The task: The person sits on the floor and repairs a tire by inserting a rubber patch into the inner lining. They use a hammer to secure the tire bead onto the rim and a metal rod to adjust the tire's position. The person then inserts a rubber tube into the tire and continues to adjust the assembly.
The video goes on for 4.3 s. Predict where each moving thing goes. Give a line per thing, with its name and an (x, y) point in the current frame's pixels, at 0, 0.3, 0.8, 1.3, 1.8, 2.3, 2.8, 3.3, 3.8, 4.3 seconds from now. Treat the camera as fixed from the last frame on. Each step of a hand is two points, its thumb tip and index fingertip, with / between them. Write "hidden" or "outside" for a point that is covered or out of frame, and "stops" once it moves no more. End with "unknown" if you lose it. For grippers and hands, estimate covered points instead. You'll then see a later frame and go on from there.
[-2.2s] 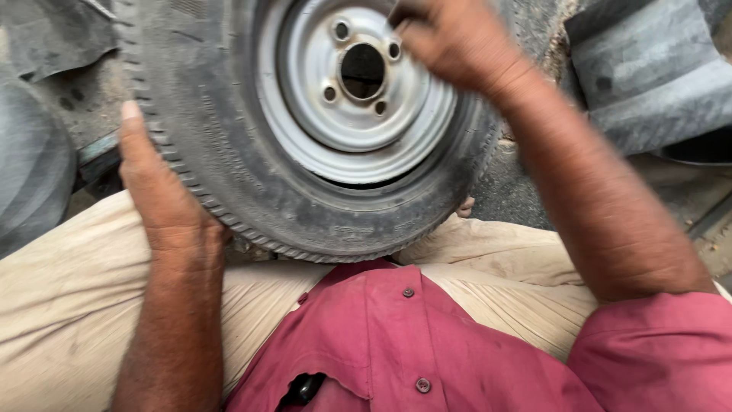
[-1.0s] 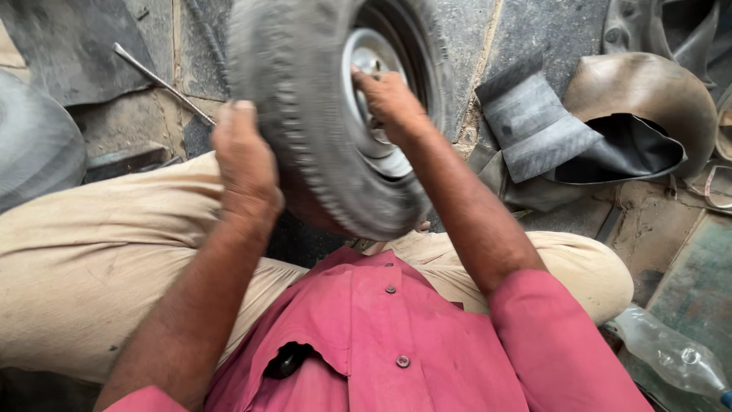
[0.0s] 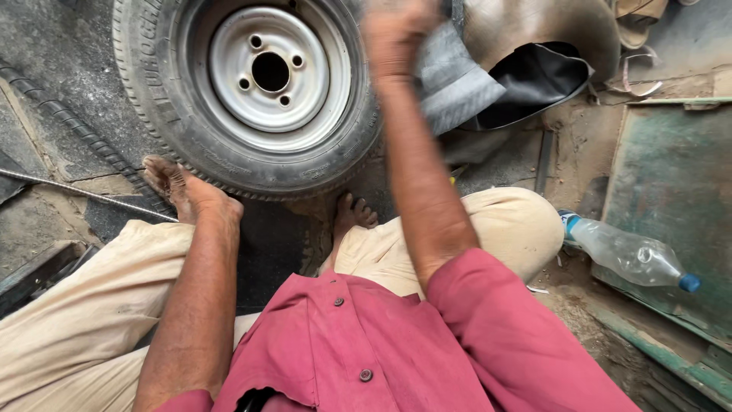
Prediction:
small tire on a silver rim: (265, 69) outside stops
rectangular gray rubber patch: (452, 74) (447, 63) (475, 4) (265, 253) (344, 230) (264, 205) (169, 321) (306, 238) (320, 255) (291, 259)
left hand: (168, 167)/(179, 169) (193, 149)/(210, 172) (308, 105)/(320, 102) (260, 228)/(280, 190) (285, 203)/(292, 187) (322, 266)/(248, 130) (147, 324)/(225, 193) (207, 192)/(247, 141) (336, 245)/(290, 153) (324, 205)/(321, 148)
right hand: (358, 9)/outside (460, 81)/(476, 86) (472, 13)/(517, 0) (384, 294)/(396, 231) (416, 219)/(399, 193) (328, 281)/(322, 231) (292, 298)/(271, 256) (364, 242)/(359, 184) (359, 245)/(358, 210) (315, 240)/(291, 161)

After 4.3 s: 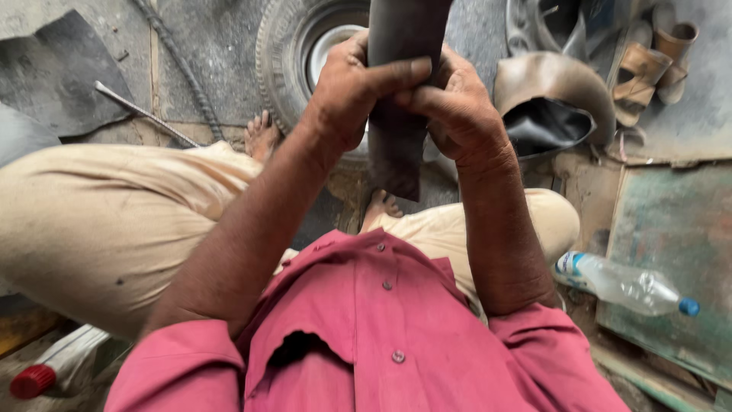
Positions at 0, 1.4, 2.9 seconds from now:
small tire on a silver rim: (332, 55) (340, 68) (285, 78)
rectangular gray rubber patch: (403, 80) (369, 59) (346, 116)
left hand: (422, 70)/(417, 50) (315, 156)/(308, 123) (328, 127)/(300, 120)
right hand: (407, 97)/(396, 51) (371, 85)/(386, 37) (295, 106)/(295, 76)

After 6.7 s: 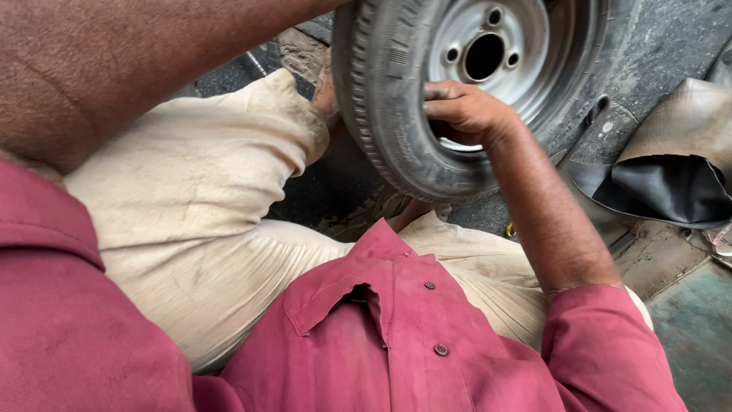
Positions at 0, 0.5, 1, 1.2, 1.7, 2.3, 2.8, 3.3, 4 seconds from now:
small tire on a silver rim: (480, 55) (493, 58) (485, 43) (479, 50) (505, 24) (500, 14) (487, 34) (478, 33) (503, 20)
right hand: (418, 108)/(402, 108) (427, 124)/(419, 117) (408, 118)/(394, 110) (408, 105)/(391, 99) (402, 111)/(398, 81) (399, 109)/(411, 78) (424, 102)/(426, 83) (448, 87)/(475, 64) (448, 51)/(470, 61)

